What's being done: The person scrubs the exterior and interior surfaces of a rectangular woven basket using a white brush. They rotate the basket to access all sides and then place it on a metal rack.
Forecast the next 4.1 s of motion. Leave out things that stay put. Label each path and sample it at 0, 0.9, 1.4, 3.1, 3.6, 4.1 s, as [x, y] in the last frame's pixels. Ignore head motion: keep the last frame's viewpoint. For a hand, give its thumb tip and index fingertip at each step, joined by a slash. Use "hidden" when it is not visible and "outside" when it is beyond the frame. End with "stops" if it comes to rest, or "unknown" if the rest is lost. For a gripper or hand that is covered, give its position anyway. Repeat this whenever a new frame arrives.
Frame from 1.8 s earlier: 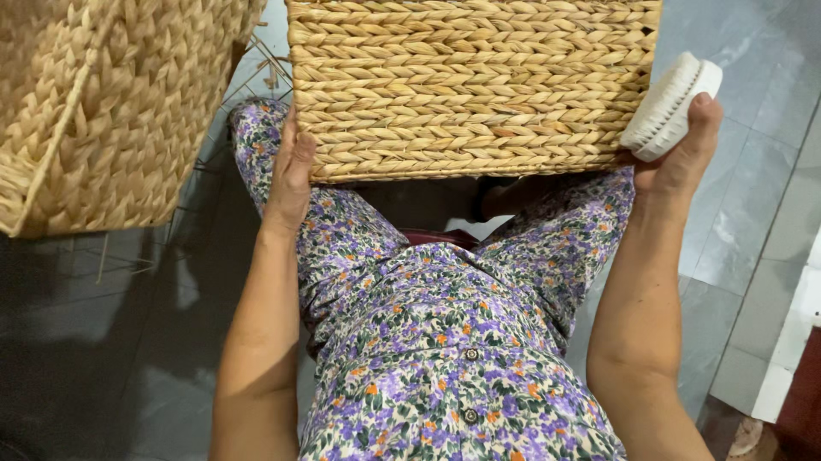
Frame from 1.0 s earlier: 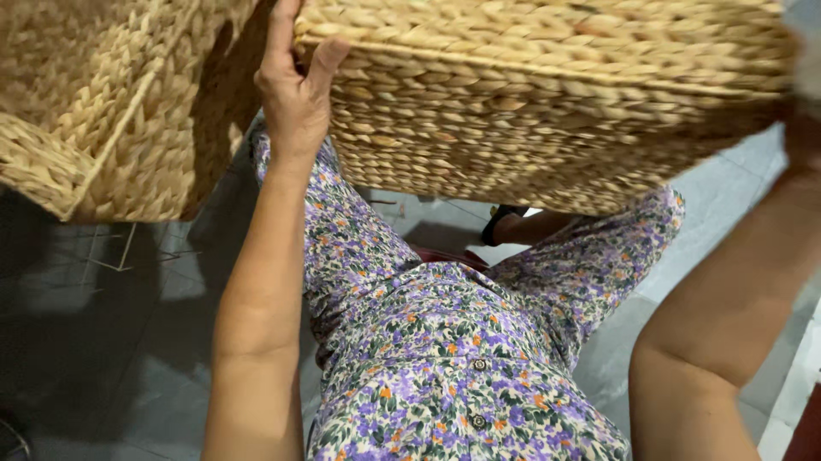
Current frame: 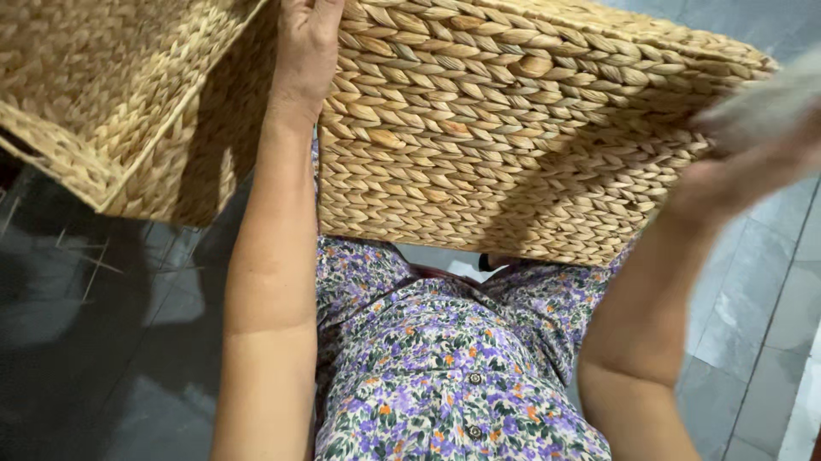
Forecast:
rectangular woven basket: [513, 128] [513, 120] [501, 120] hidden hidden [502, 141]
white scrub brush: [767, 105] [745, 111] [718, 77] [495, 165] [560, 159] [629, 76]
right hand: [676, 96]/[791, 42] [701, 109]/[802, 102] [662, 85]/[762, 60] [461, 192]/[528, 148] [541, 186]/[611, 129] [670, 47]/[660, 54]

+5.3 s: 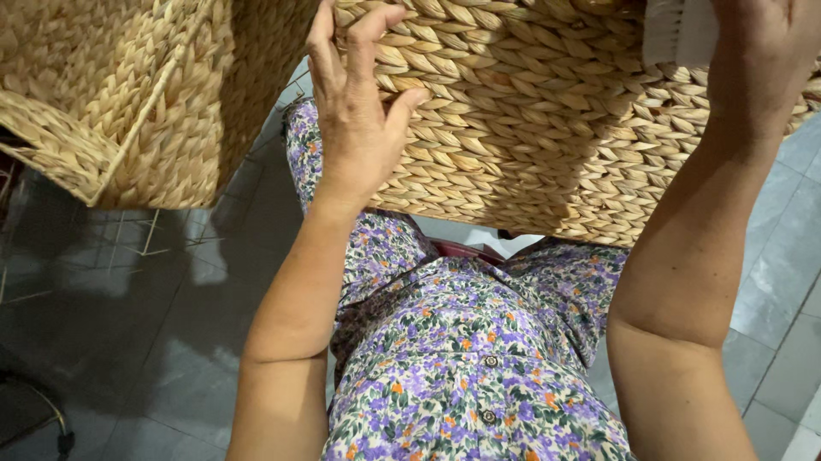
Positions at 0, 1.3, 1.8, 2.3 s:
left hand: [424, 90]/[392, 15] [408, 86]/[379, 23] [409, 79]/[381, 26] [422, 90]/[380, 21]

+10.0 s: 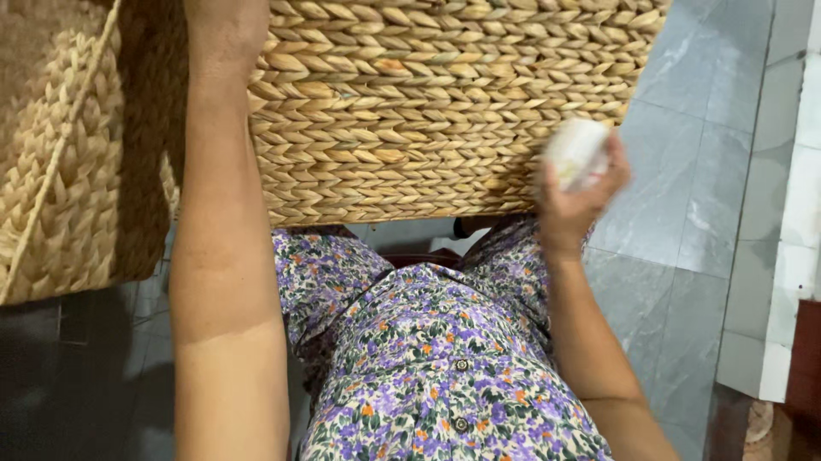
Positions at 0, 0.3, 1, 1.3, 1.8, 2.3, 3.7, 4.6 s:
white scrub brush: [577, 154] [482, 110] [471, 25] [654, 8] [454, 2] [277, 21] [609, 28] [495, 114]
right hand: [539, 160]/[609, 135] [468, 132]/[524, 76] [452, 59]/outside [610, 22]/outside [419, 44]/outside [274, 73]/outside [558, 42]/[651, 11] [471, 139]/[537, 89]

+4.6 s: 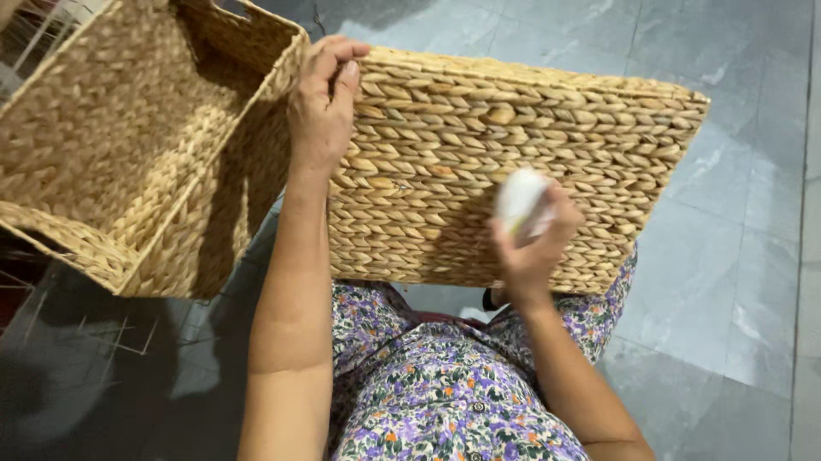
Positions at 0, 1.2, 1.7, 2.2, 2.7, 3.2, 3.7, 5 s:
rectangular woven basket: [494, 169] [524, 185] [489, 183] [465, 202] [478, 182] [479, 181] [490, 185] [493, 195]
white scrub brush: [523, 205] [795, 193] [711, 248] [676, 234] [723, 239] [647, 245] [659, 261] [408, 223]
left hand: [350, 65]/[359, 52] [255, 54]/[320, 53] [252, 156]/[257, 124] [319, 146]/[316, 126] [288, 189]/[271, 137] [327, 181]/[314, 138] [314, 185]/[296, 156] [330, 195]/[321, 171]
right hand: [501, 222]/[561, 191] [809, 212]/[758, 169] [741, 243]/[701, 201] [706, 242]/[669, 209] [750, 247]/[726, 203] [667, 249]/[668, 219] [673, 273]/[691, 235] [412, 232]/[435, 224]

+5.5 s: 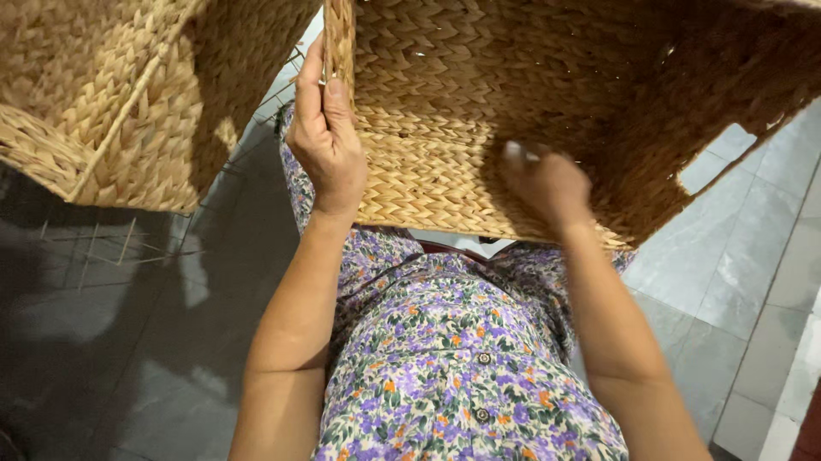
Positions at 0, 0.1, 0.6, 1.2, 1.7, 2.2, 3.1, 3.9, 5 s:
rectangular woven basket: [539, 109] [538, 112] [527, 110] [549, 90] [537, 105] [529, 105] [533, 91] [539, 99] [542, 96]
white scrub brush: [518, 155] [449, 149] [558, 177] [477, 163] [361, 147] [551, 153] [473, 159] [454, 153] [569, 156]
left hand: [331, 80]/[316, 39] [330, 76]/[318, 39] [321, 84]/[306, 46] [320, 108]/[306, 70] [313, 106]/[299, 65] [315, 101]/[302, 61] [317, 97]/[300, 53] stops
right hand: [509, 148]/[519, 152] [442, 154]/[457, 143] [534, 176]/[556, 153] [471, 178]/[481, 150] [366, 155]/[383, 123] [536, 172]/[541, 151] [471, 167]/[487, 155] [452, 178]/[443, 152] [545, 157]/[551, 158]

